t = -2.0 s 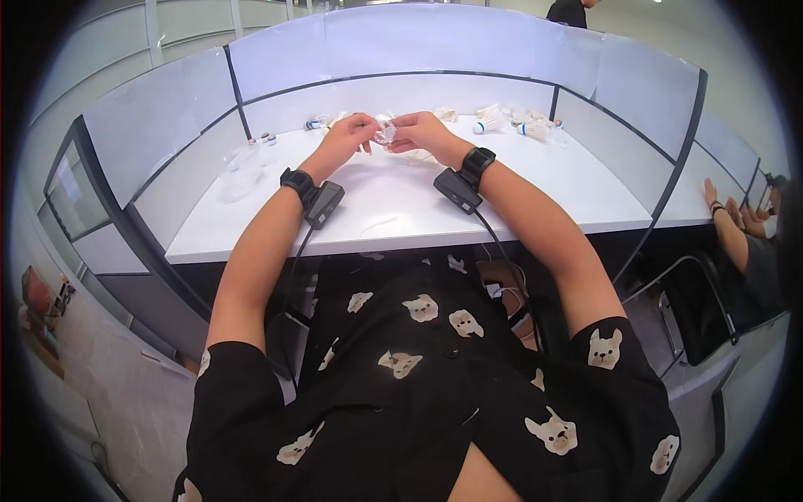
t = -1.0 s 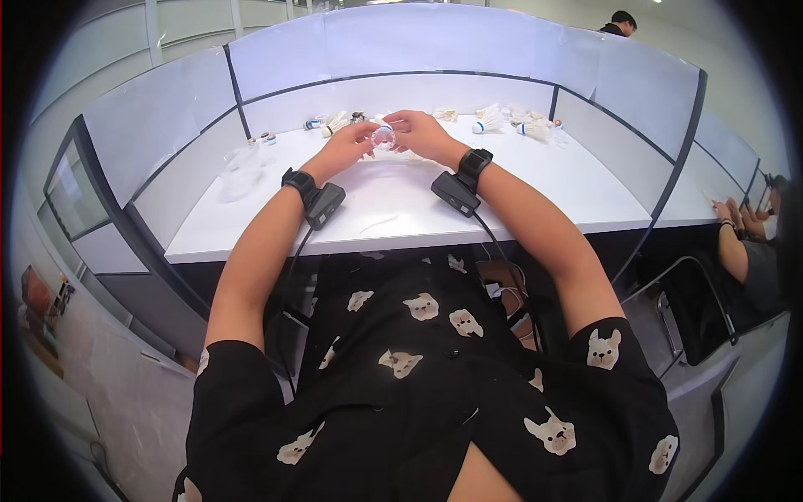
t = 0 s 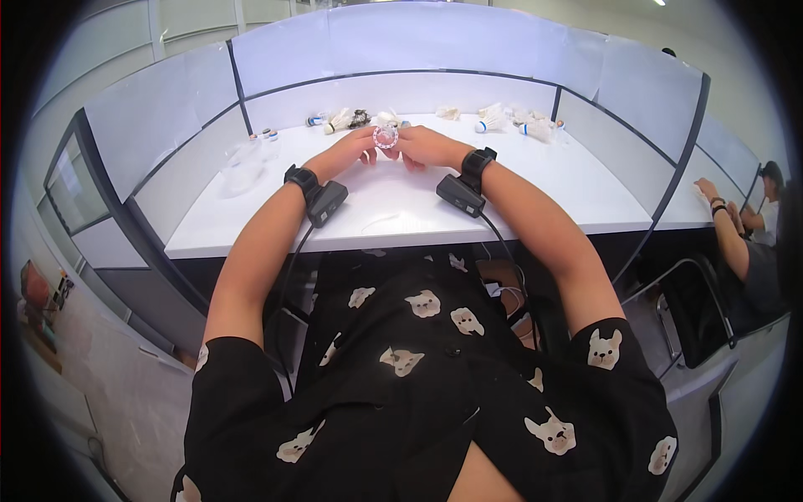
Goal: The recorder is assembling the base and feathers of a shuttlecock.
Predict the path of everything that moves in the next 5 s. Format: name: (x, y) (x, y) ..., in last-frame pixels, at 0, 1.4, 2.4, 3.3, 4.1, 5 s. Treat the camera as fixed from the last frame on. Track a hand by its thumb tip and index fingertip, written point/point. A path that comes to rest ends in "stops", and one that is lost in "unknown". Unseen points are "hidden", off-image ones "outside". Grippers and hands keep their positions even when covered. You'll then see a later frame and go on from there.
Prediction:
left hand: (385, 138)/(391, 147) (387, 137)/(389, 150) (382, 146)/(378, 157) (377, 146)/(377, 153) (376, 144)/(374, 152) (378, 143)/(381, 153)

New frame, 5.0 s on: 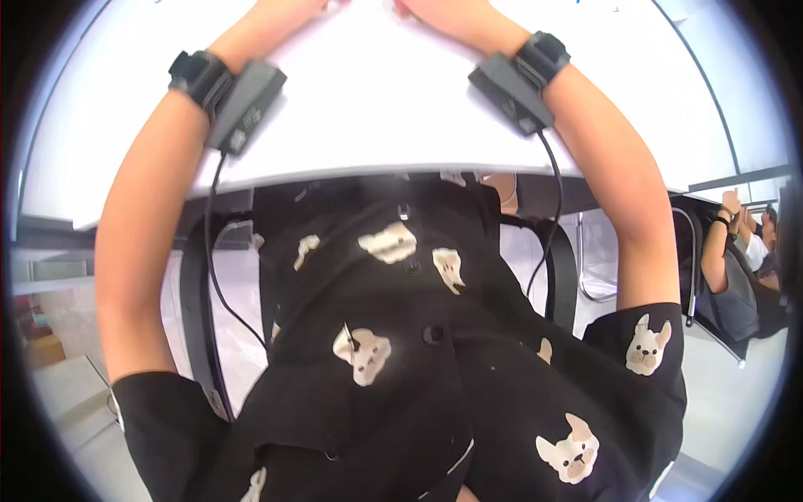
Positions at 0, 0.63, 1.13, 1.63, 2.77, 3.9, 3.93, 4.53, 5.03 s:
left hand: outside outside/(308, 4) outside/(304, 6) outside/(312, 7) outside/(299, 8) outside outside outside outside/(328, 1)
right hand: outside outside/(338, 9) outside/(337, 2) outside outside/(334, 1) outside/(336, 4) outside/(342, 4) outside outside/(362, 7)

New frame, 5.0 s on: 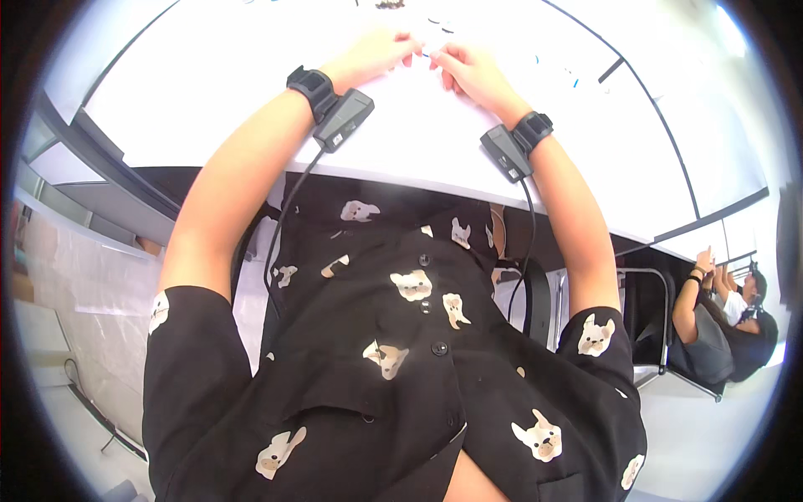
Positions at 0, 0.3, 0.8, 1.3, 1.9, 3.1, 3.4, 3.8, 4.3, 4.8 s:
shuttlecock base with white plastic frame: (424, 51) (427, 50) (421, 52) (423, 54) (400, 62) (409, 48) (416, 50) (419, 50) (419, 50) (396, 57)
left hand: (423, 47)/(415, 59) (427, 51)/(417, 60) (418, 55)/(407, 66) (416, 60)/(404, 70) (395, 66)/(387, 76) (402, 54)/(398, 63) (408, 54)/(403, 63) (415, 56)/(406, 67) (411, 56)/(401, 66) (391, 63)/(385, 76)
right hand: (434, 56)/(434, 70) (441, 55)/(442, 69) (455, 51)/(453, 63) (445, 56)/(444, 69) (440, 59)/(437, 70) (455, 51)/(453, 59) (461, 50)/(458, 57) (470, 53)/(470, 63) (497, 63)/(499, 66) (494, 77)/(496, 81)

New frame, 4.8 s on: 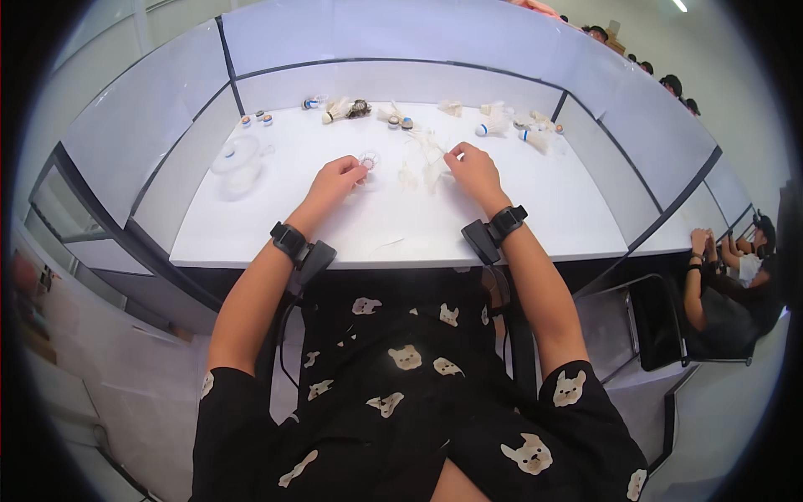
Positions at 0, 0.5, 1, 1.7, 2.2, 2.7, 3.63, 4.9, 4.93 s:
shuttlecock base with white plastic frame: (368, 163) (375, 193) (381, 206) stops
left hand: (364, 170)/(362, 180) (368, 200)/(365, 212) (375, 216)/(366, 222) (377, 220)/(368, 224) (375, 216)/(364, 222) (371, 215)/(363, 222) (377, 217)/(366, 221) stops
right hand: (449, 158)/(452, 160) (451, 173)/(453, 178) (445, 187)/(447, 188) (441, 193)/(443, 188) (440, 187)/(442, 184) (436, 175)/(435, 173) (532, 227)/(491, 166) (544, 210)/(514, 205) (542, 211)/(513, 201)

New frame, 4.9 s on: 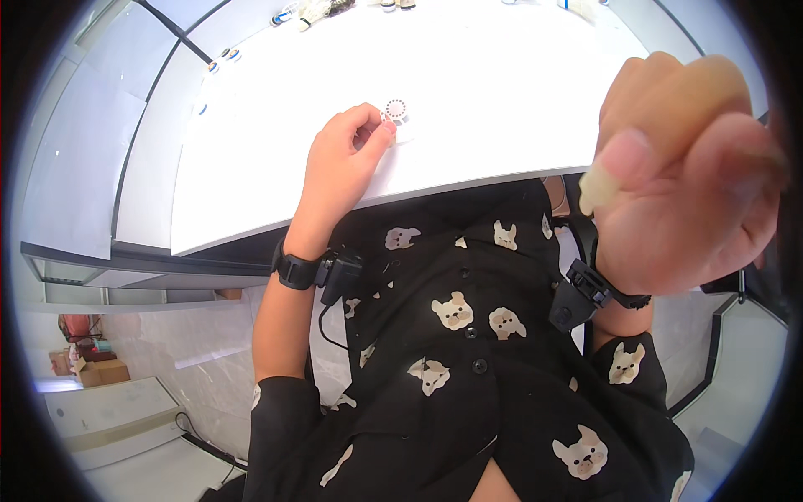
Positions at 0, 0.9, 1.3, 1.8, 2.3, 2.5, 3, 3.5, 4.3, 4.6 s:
shuttlecock base with white plastic frame: (395, 112) (385, 102) (388, 56) (438, 77) (450, 79) (454, 75) (463, 76) (499, 102) (482, 100) (403, 56)
left hand: (390, 130)/(377, 139) (387, 119)/(377, 129) (404, 73)/(394, 89) (440, 105)/(435, 113) (446, 101)/(451, 117) (454, 97)/(464, 110) (459, 99)/(472, 110) (491, 123)/(501, 126) (476, 123)/(485, 135) (394, 79)/(408, 93)
right hand: (727, 170)/(682, 133) (459, 49)/(448, 56) (435, 40)/(430, 49) (444, 41)/(437, 49) (443, 38)/(434, 48) (438, 43)/(428, 51) (442, 49)/(431, 58) (438, 48)/(429, 60) (435, 54)/(427, 62) (462, 43)/(443, 46)

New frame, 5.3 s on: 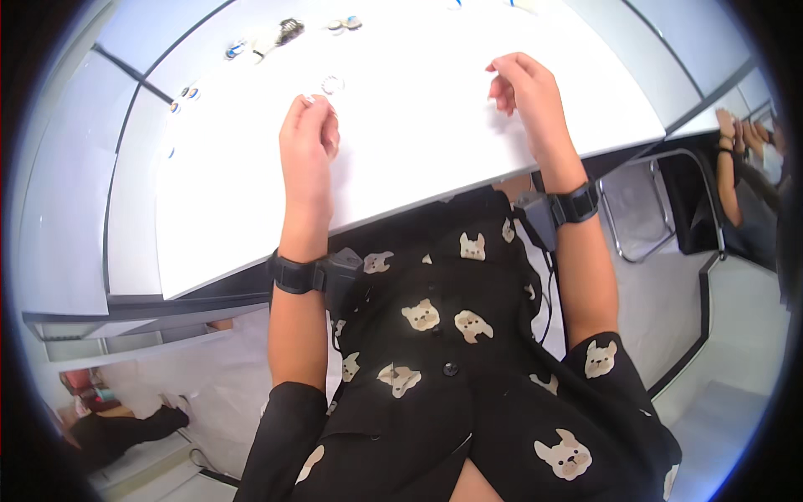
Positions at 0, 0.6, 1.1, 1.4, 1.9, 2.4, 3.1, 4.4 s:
shuttlecock base with white plastic frame: (329, 88) (317, 114) (305, 124) (310, 128) (300, 126) (303, 131) stops
left hand: (319, 101)/(329, 118) (314, 121)/(321, 141) (306, 133)/(313, 153) (313, 139)/(318, 159) (296, 140)/(306, 157) (296, 141)/(308, 162) (295, 140)/(309, 158) (301, 139)/(310, 128)
right hand: (496, 60)/(485, 74) (466, 75)/(461, 87) (457, 81)/(452, 93) (450, 88)/(448, 96) (442, 89)/(446, 94) (442, 86)/(444, 92) (455, 73)/(452, 85) (441, 80)/(447, 87)

